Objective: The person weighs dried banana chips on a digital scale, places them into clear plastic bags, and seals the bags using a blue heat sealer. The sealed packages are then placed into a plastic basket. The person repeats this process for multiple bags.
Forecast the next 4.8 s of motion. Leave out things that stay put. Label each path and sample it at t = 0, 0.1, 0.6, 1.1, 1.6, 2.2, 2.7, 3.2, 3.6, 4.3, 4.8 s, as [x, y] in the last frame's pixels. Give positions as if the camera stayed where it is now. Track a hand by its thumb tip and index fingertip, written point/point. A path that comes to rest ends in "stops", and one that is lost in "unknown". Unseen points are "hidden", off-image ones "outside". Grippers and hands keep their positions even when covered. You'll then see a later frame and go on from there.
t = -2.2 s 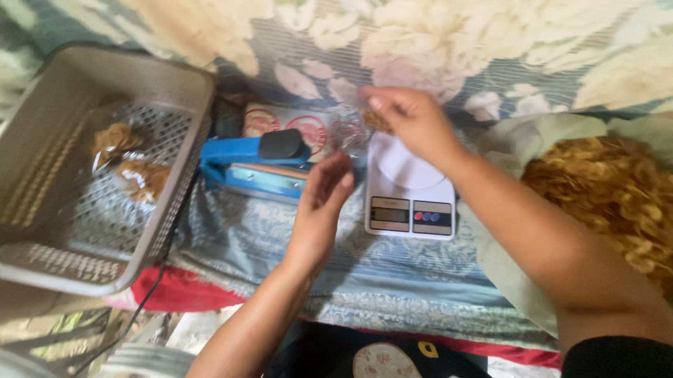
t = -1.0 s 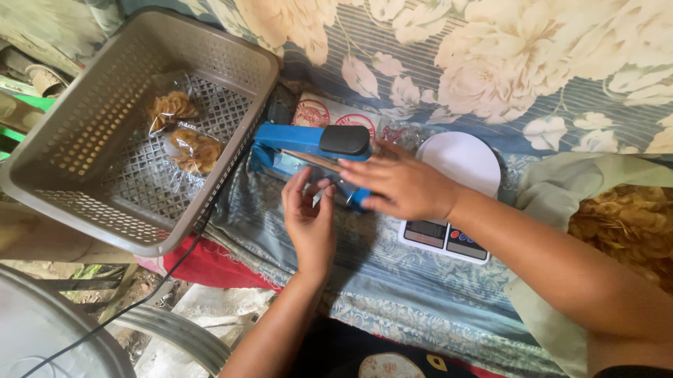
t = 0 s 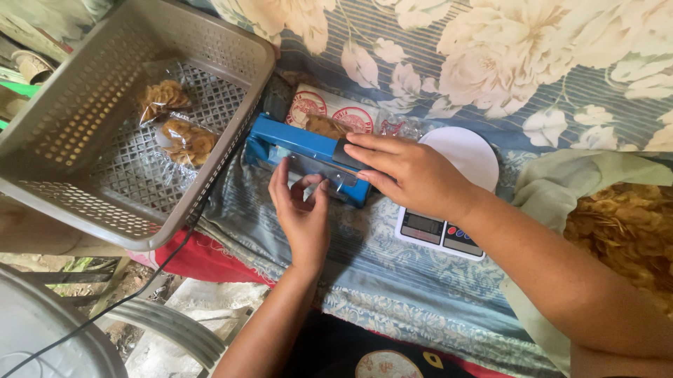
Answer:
clear plastic bag of banana chips: [324, 130] [325, 131] [326, 127] [327, 129] [327, 130] [326, 131] [309, 163] [349, 165] [470, 179] [468, 162] [467, 164]
left hand: [324, 183]/[286, 157] [325, 185]/[286, 158] [313, 184]/[261, 165] [286, 176]/[303, 180] [289, 177]/[300, 178] [311, 176]/[317, 186] [313, 175]/[320, 186] [335, 175]/[341, 183] [473, 154]/[478, 148] [454, 143]/[457, 130] [446, 139]/[453, 134]
right hand: [363, 178]/[347, 150] [362, 179]/[346, 151] [364, 178]/[350, 151] [373, 179]/[353, 156] [371, 182]/[351, 158] [365, 183]/[346, 151] [349, 172]/[328, 142] [393, 164]/[360, 96] [452, 172]/[442, 165] [474, 151]/[465, 132] [476, 149]/[467, 136]

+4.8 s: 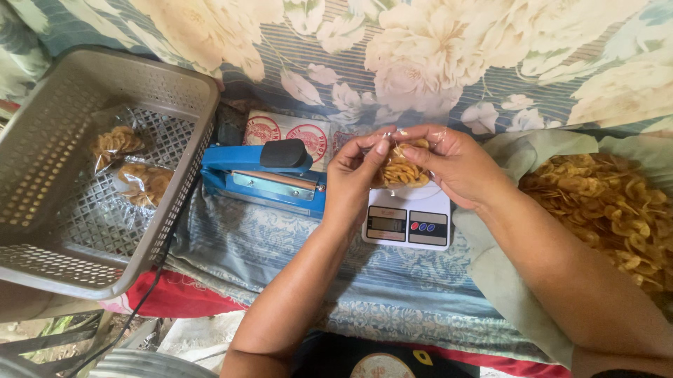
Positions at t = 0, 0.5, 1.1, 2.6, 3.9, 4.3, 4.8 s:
clear plastic bag of banana chips: [405, 165] [406, 161] [399, 162] [381, 155] [268, 189] [264, 151] [268, 152]
left hand: [380, 146]/[387, 139] [388, 151]/[388, 143] [379, 145]/[382, 145] [363, 151]/[364, 139] [277, 205]/[257, 190] stops
right hand: [410, 150]/[400, 139] [406, 149]/[394, 138] [405, 145]/[395, 140] [394, 124]/[381, 123] [316, 140]/[286, 105] [296, 187]/[275, 164] [303, 190]/[281, 169]

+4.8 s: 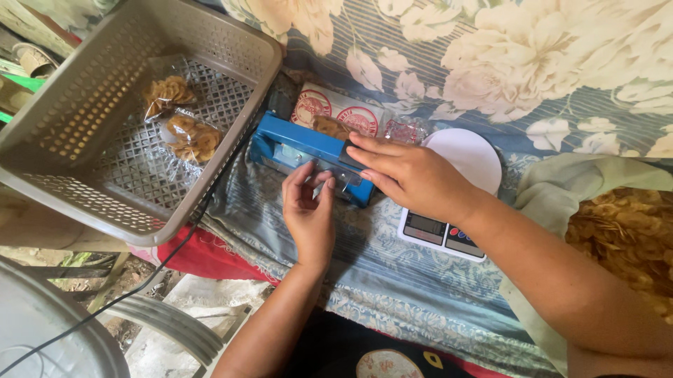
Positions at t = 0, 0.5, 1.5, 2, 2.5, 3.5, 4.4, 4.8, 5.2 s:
clear plastic bag of banana chips: [330, 129] [334, 128] [333, 129] [330, 126] [402, 156] [487, 158] [372, 132] [321, 158] [328, 163]
left hand: [331, 183]/[313, 164] [296, 181]/[282, 171] [317, 182]/[305, 168] [309, 171]/[315, 162] [406, 166]/[412, 150] [472, 143]/[482, 129] [341, 185]/[343, 162] [310, 180]/[311, 164] [320, 171]/[302, 159]
right hand: [367, 178]/[349, 151] [372, 178]/[352, 152] [373, 184]/[350, 154] [370, 172]/[350, 145] [427, 187]/[427, 125] [483, 153]/[467, 139] [381, 127]/[369, 110] [347, 192]/[327, 165] [365, 186]/[347, 154]

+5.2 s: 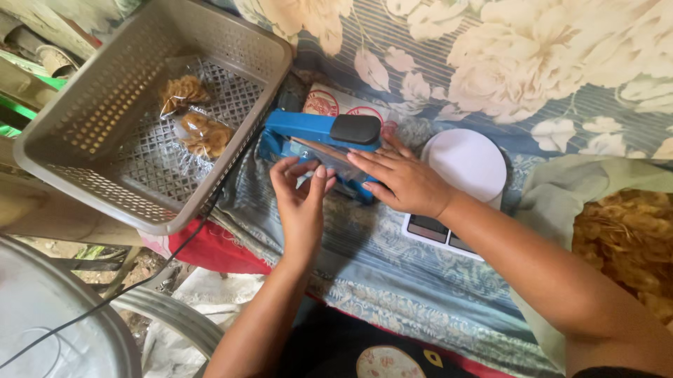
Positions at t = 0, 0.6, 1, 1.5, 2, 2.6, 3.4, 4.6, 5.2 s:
clear plastic bag of banana chips: [330, 165] [329, 161] [328, 127] [333, 125] [331, 131] [331, 132] [333, 131] [495, 161] [489, 164]
left hand: [322, 173]/[304, 161] [329, 174]/[322, 162] [326, 170]/[317, 158] [300, 172]/[286, 163] [301, 170]/[314, 178] [308, 171]/[318, 179] [316, 168]/[321, 180] [486, 150]/[496, 137] [484, 148]/[496, 138]
right hand: [366, 188]/[348, 157] [373, 153]/[355, 119] [367, 174]/[354, 150] [374, 174]/[354, 152] [374, 180]/[353, 157] [372, 181]/[353, 158] [374, 178]/[355, 154] [499, 155]/[480, 142] [496, 159]/[477, 146]

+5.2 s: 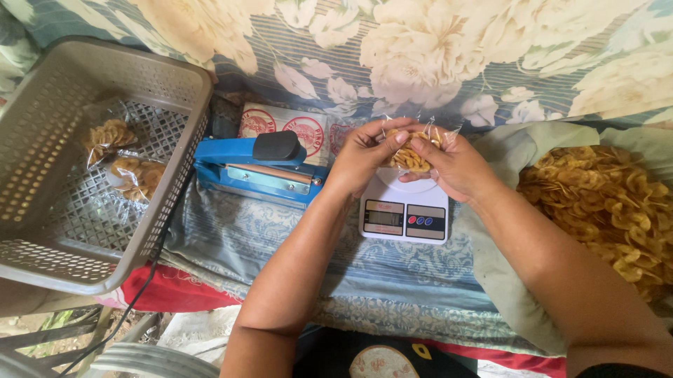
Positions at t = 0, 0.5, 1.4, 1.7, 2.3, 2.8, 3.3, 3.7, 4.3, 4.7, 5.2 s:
clear plastic bag of banana chips: [414, 149] [403, 121] [270, 172] [275, 173] [255, 145] [256, 147] [260, 147] [260, 146] [261, 147] [258, 147] [265, 178]
left hand: [403, 136]/[414, 124] [372, 144]/[362, 122] [267, 197]/[255, 184] [269, 195]/[247, 180] [268, 193]/[228, 180] [268, 193]/[223, 182] [234, 194]/[245, 197] [234, 192]/[247, 198] [234, 193]/[250, 196] [241, 194]/[254, 199] [243, 177]/[254, 183]
right hand: [419, 143]/[402, 134] [411, 94]/[401, 89] [309, 175]/[284, 143] [280, 157]/[252, 122] [285, 187]/[264, 161] [294, 187]/[270, 164] [299, 187]/[272, 164] [299, 188]/[270, 164] [299, 189]/[270, 164] [298, 188]/[271, 163] [291, 172]/[263, 135]

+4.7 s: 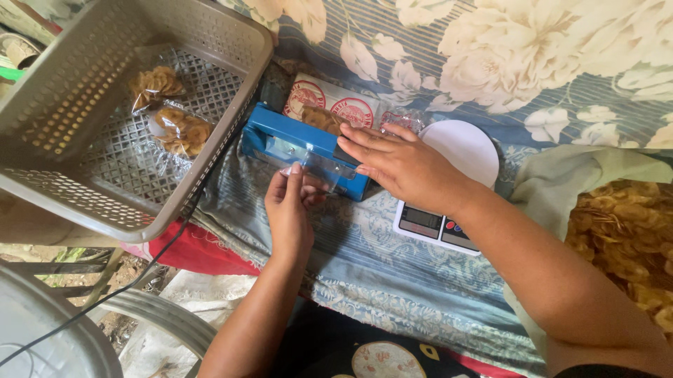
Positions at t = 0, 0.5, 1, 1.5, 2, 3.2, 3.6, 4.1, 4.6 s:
clear plastic bag of banana chips: [321, 122] [324, 156] [480, 171] [493, 159] [490, 159] [478, 155] [482, 153] [491, 158] [489, 157]
left hand: [294, 167]/[304, 175] [304, 151]/[312, 159] [481, 145]/[488, 151] [488, 147]/[500, 130] [487, 144]/[497, 129] [467, 124]/[479, 128] [463, 116]/[480, 120] [481, 138]/[488, 131] [480, 134]/[484, 127]
right hand: [361, 174]/[339, 142] [361, 157]/[344, 111] [452, 179]/[441, 148] [495, 151]/[482, 139] [496, 151]/[482, 138] [523, 136]/[503, 135] [515, 140]/[500, 127] [493, 152]/[487, 138] [491, 155]/[484, 139]

